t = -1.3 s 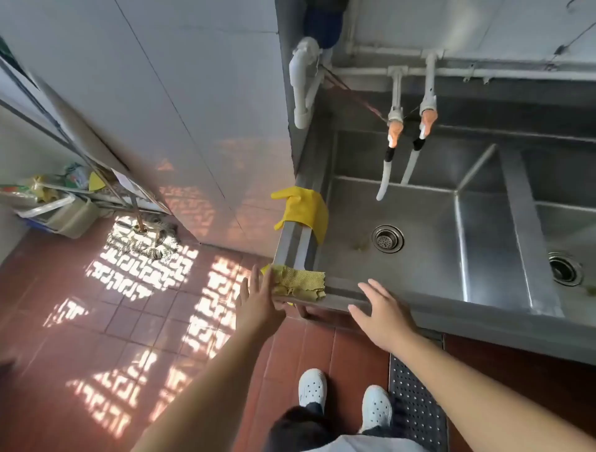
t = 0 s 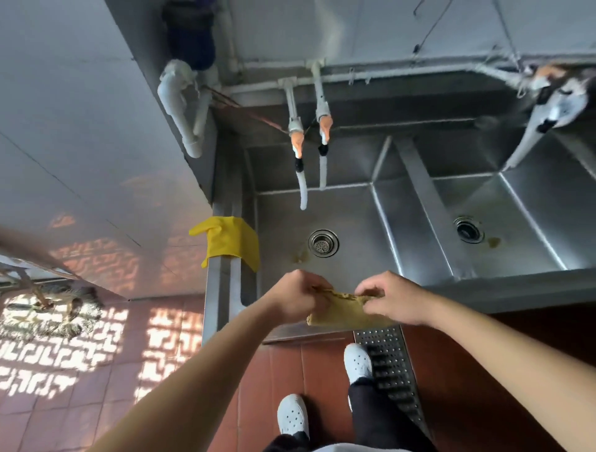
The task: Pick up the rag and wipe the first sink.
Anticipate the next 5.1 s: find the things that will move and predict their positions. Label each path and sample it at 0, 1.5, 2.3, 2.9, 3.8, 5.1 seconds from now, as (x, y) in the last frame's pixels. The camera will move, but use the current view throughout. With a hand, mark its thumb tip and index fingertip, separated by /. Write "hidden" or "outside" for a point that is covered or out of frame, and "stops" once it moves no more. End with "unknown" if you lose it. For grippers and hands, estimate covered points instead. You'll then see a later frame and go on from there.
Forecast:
yellow rag: (346, 311) (333, 196) (343, 204) (366, 202) (381, 286) (374, 254)
left hand: (322, 303)/(334, 296) (328, 205)/(331, 203) (360, 213)/(347, 201) (379, 212)/(374, 199) (392, 299)/(392, 296) (313, 282)/(280, 276)
right hand: (362, 311)/(353, 308) (394, 171)/(393, 156) (393, 179)/(399, 156) (392, 179)/(396, 159) (386, 236)/(379, 220) (367, 254)/(364, 248)

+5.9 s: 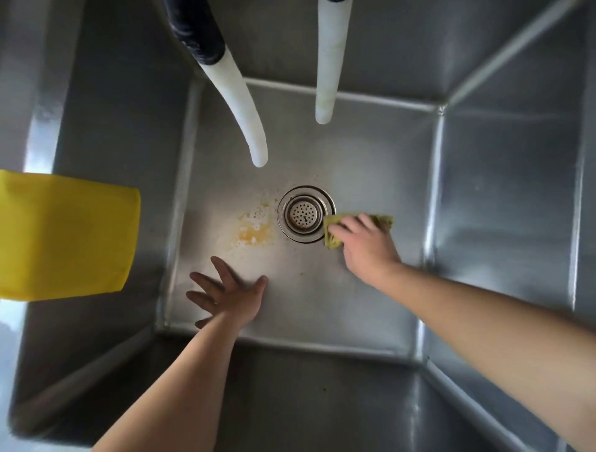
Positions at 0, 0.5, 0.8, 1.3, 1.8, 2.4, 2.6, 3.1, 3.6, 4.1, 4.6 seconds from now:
yellow rag: (357, 228) (317, 323) (335, 356) (350, 154) (268, 191) (286, 279) (305, 303) (312, 358) (273, 260) (228, 118) (208, 241)
left hand: (264, 274)/(211, 259) (266, 284)/(212, 259) (246, 291)/(218, 262) (224, 287)/(195, 251) (229, 284)/(201, 252) (233, 287)/(202, 252) (230, 288)/(202, 253) (199, 370)/(218, 323) (18, 304)/outside (50, 288)/outside (50, 287)/(12, 223)
right hand: (349, 244)/(331, 227) (326, 324)/(314, 322) (328, 352)/(313, 348) (348, 150)/(347, 138) (259, 212)/(248, 190) (292, 306)/(269, 287) (312, 335)/(287, 313) (329, 375)/(309, 348) (282, 268)/(267, 249) (207, 143)/(210, 111) (201, 279)/(177, 256)

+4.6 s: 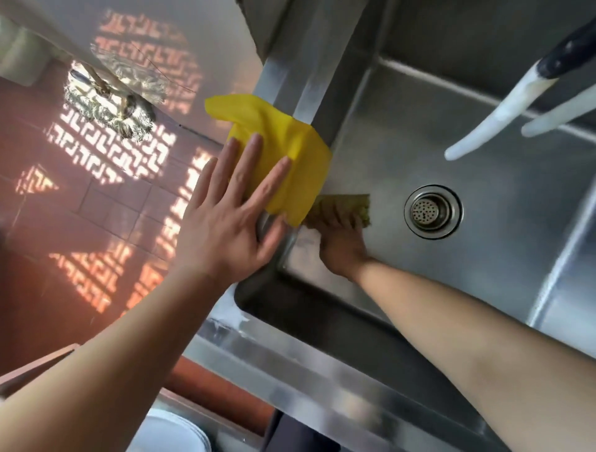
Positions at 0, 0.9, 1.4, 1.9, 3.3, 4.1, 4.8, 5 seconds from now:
yellow rag: (340, 210) (370, 275) (408, 284) (494, 335) (399, 251) (399, 218) (477, 238) (475, 198)
left hand: (283, 209)/(279, 155) (282, 206)/(281, 153) (284, 210)/(282, 151) (379, 254)/(372, 216) (409, 289)/(403, 249) (394, 258)/(398, 220) (460, 258)/(485, 241) (457, 225)/(475, 198)
right hand: (326, 240)/(309, 214) (381, 299)/(351, 296) (423, 301)/(405, 276) (492, 341)/(485, 335) (464, 266)/(494, 242) (443, 287)/(497, 249) (445, 285)/(505, 250) (446, 286)/(509, 248)

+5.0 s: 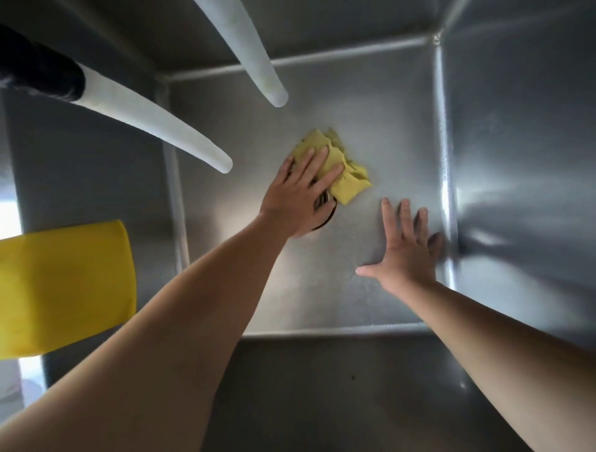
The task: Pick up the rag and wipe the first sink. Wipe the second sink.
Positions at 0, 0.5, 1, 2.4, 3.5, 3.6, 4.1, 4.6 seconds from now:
yellow rag: (332, 166) (245, 214) (258, 233) (337, 229) hidden hidden hidden hidden
left hand: (331, 202)/(335, 165) (275, 249)/(252, 214) (245, 250)/(254, 224) (329, 246)/(340, 226) unknown
right hand: (357, 267)/(390, 198) (361, 267)/(385, 204) (381, 300)/(374, 255) (573, 287)/outside unknown

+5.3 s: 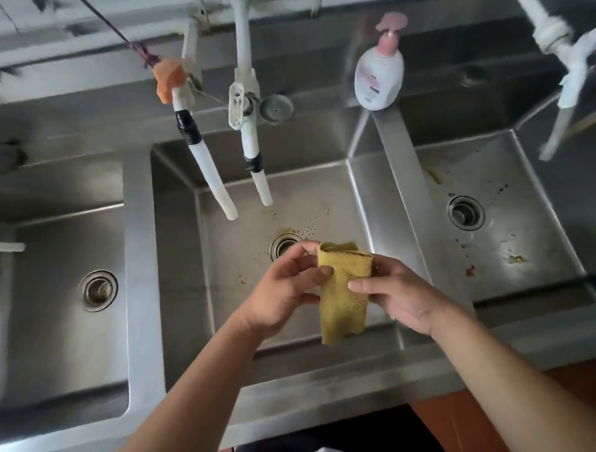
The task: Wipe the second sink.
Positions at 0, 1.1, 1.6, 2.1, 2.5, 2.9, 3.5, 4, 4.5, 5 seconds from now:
yellow rag: (344, 291) (324, 227) (327, 201) (336, 294) (353, 324) (319, 202) (313, 208) (327, 291) (329, 333) (278, 180)
left hand: (328, 270)/(330, 256) (287, 246)/(284, 240) (250, 288)/(235, 280) (254, 298)/(229, 288) (253, 300)/(230, 287) (252, 298)/(229, 286) stops
right hand: (347, 282)/(333, 262) (321, 227)/(322, 225) (327, 210)/(327, 211) (342, 295)/(340, 298) (349, 319)/(345, 323) (320, 198)/(305, 184) (307, 219)/(299, 211) (325, 305)/(311, 298) (318, 330)/(311, 333) (283, 183)/(282, 180)

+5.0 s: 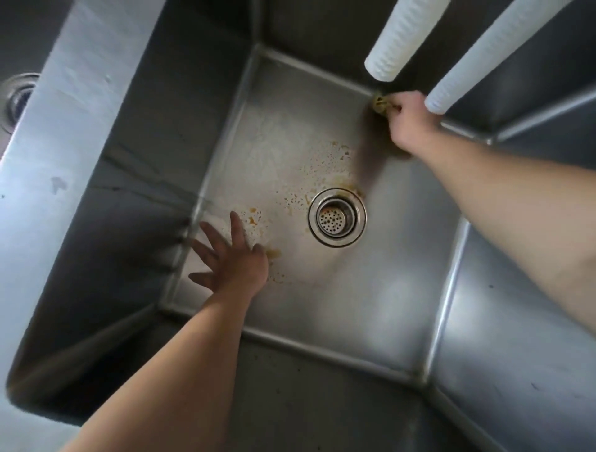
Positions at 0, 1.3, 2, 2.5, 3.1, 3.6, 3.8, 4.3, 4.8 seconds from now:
yellow rag: (384, 106) (337, 281) (318, 183) (277, 306) (321, 189) (243, 240) (222, 293) (237, 260) (182, 306)
left hand: (256, 244)/(230, 211) (255, 246)/(230, 211) (244, 241)/(233, 213) (209, 203)/(233, 162) (115, 234)/(92, 139) (93, 233)/(92, 128) (86, 235)/(90, 127) (91, 232)/(92, 128) (77, 237)/(92, 129)
right hand: (390, 114)/(387, 111) (330, 268)/(317, 263) (303, 201)/(288, 184) (266, 334)/(257, 326) (308, 163)/(304, 167) (230, 253)/(224, 246) (209, 312)/(207, 305) (225, 243)/(217, 244) (188, 314)/(194, 306)

